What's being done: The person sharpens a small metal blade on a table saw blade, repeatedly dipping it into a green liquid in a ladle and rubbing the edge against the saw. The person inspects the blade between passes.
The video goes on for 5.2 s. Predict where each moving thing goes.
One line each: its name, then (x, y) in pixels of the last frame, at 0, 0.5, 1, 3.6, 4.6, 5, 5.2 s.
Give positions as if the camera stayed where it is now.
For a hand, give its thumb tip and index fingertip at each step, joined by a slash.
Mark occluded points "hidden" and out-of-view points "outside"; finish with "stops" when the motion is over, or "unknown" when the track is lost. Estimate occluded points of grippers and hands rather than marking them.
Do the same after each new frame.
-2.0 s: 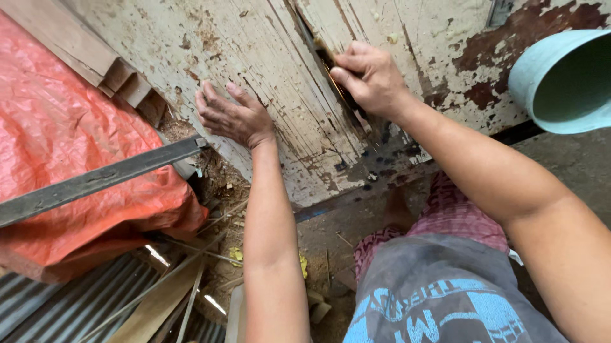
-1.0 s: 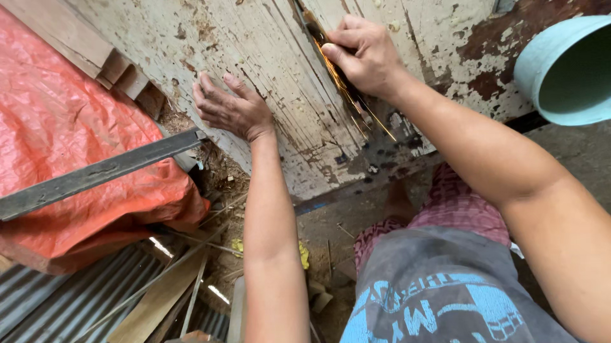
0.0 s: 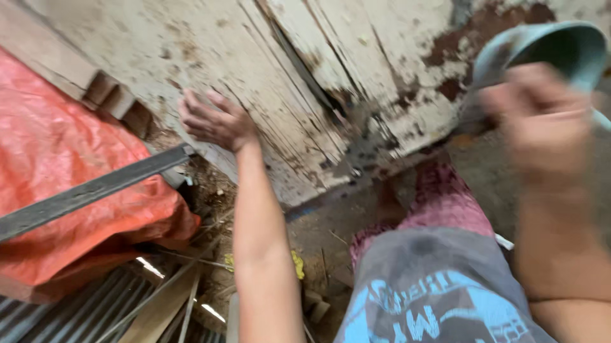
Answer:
small slotted metal blade: hidden hidden hidden hidden (473, 230) (471, 330) outside
orange-brown wooden stick: (438, 93) outside (395, 166) stops
left hand: (213, 96)/(190, 93) (283, 206)/(280, 196) (349, 272)/(360, 268) (380, 248)/(377, 242) (457, 253)/(455, 241) outside/(458, 336) outside
right hand: (477, 97)/(488, 87) (607, 136)/(610, 129) (510, 143)/(517, 135) (404, 70)/(406, 73) (494, 223)/(475, 218) (491, 325)/(473, 321) outside

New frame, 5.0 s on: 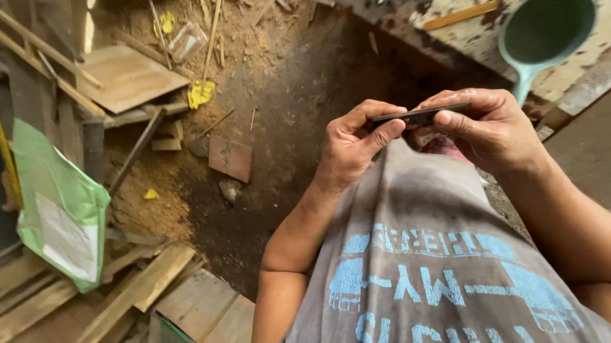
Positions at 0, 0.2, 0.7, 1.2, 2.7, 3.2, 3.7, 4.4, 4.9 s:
small slotted metal blade: (421, 113) (393, 127) (373, 152) (377, 128) (379, 163) (376, 151) (390, 161) (395, 117) (403, 115)
left hand: (400, 125)/(402, 114) (371, 141)/(373, 130) (366, 167)/(355, 152) (382, 164)/(380, 155) (363, 136)/(374, 128) (363, 121)/(380, 115) (383, 130)/(393, 120) (376, 128)/(370, 99) (396, 132)/(389, 127)
right hand: (446, 117)/(429, 111) (417, 130)/(402, 127) (409, 135)/(393, 124) (392, 133)/(372, 85) (390, 168)/(367, 164) (389, 156)/(363, 155) (402, 143)/(379, 159) (395, 129)/(390, 112) (412, 101)/(408, 105)

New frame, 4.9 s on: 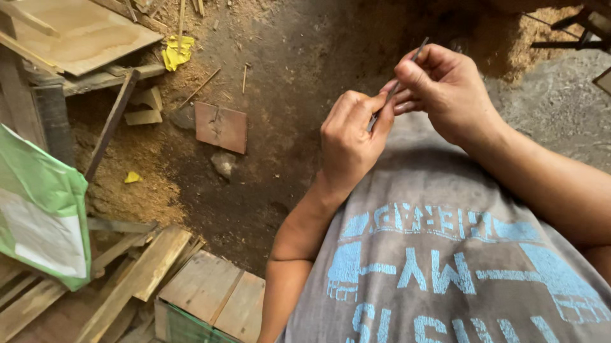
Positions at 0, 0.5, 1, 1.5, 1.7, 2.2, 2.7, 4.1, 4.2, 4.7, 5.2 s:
small slotted metal blade: (397, 84) (459, 60) (502, 54) (500, 47) (487, 8) outside outside outside outside outside outside
left hand: (391, 103)/(384, 98) (450, 94)/(438, 66) (487, 73)/(485, 56) (483, 61)/(481, 46) (465, 23)/(472, 18) outside outside outside outside outside outside
right hand: (406, 67)/(403, 72) (493, 4)/outside outside outside outside outside (575, 0)/outside outside outside outside outside

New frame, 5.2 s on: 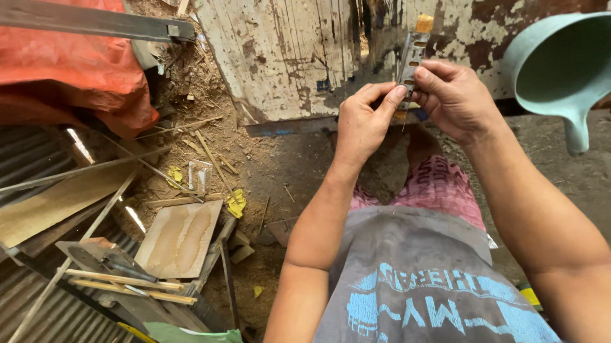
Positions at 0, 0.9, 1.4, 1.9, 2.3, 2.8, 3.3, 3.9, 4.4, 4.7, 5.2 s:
small slotted metal blade: (411, 65) outside outside outside outside outside outside outside outside outside outside
orange-brown wooden stick: (414, 63) outside outside outside outside outside outside outside outside outside outside
left hand: (402, 90)/(397, 84) outside unknown
right hand: (422, 70)/(411, 66) outside outside outside outside outside outside outside outside outside outside

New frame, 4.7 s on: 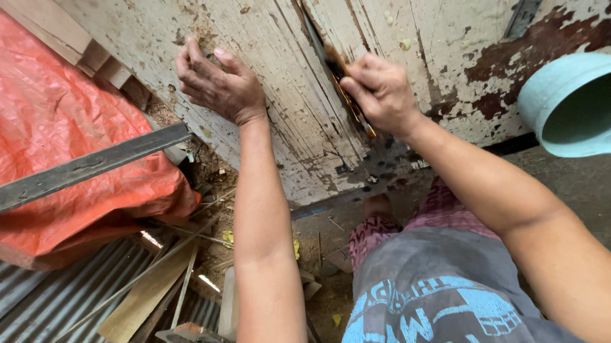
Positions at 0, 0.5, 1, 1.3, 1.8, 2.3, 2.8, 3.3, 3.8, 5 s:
small slotted metal blade: (337, 72) (334, 69) (337, 76) (337, 75) (335, 70) (330, 60) (330, 59) (333, 68) stops
orange-brown wooden stick: (343, 66) (339, 63) (342, 70) (342, 69) (341, 65) (335, 55) (335, 53) (338, 62) stops
right hand: (344, 81)/(342, 83) (342, 82)/(339, 77) (341, 81)/(338, 80) (341, 80)/(339, 81) (340, 77)/(338, 73) (338, 73)/(336, 72) (338, 73)/(337, 75) (338, 72)/(339, 73) stops

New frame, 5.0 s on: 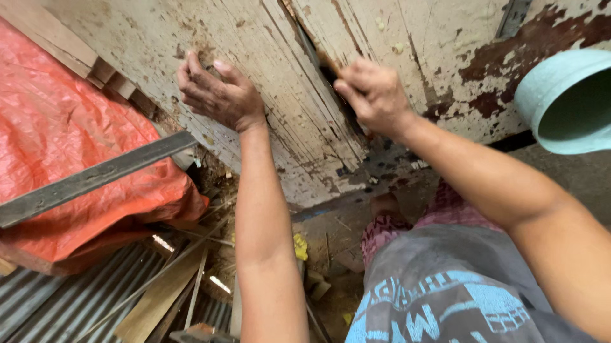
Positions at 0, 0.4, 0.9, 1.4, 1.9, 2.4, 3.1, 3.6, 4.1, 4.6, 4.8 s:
small slotted metal blade: (331, 76) (326, 67) (326, 63) (329, 67) (327, 67) (322, 59) (328, 68) (320, 53) (355, 62) hidden hidden
orange-brown wooden stick: (336, 70) (331, 62) (331, 58) (334, 61) (333, 61) (327, 54) (333, 62) (326, 48) (362, 56) outside (582, 98)
left hand: (217, 62)/(190, 51) (215, 61)/(188, 50) (214, 58)/(186, 47) (212, 54)/(185, 44) (213, 59)/(186, 48) (213, 60)/(187, 50) (212, 57)/(184, 46) (211, 54)/(182, 44) (210, 54)/(181, 42) (198, 69)/(167, 56) (317, 166)/(299, 146)
right hand: (336, 81)/(333, 78) (334, 77)/(331, 76) (333, 74)/(332, 76) (333, 70)/(334, 72) (332, 73)/(336, 77) (331, 71)/(330, 72) (332, 71)/(337, 78) (330, 63)/(329, 61) (377, 85)/(382, 80) outside (591, 112)/(600, 107)

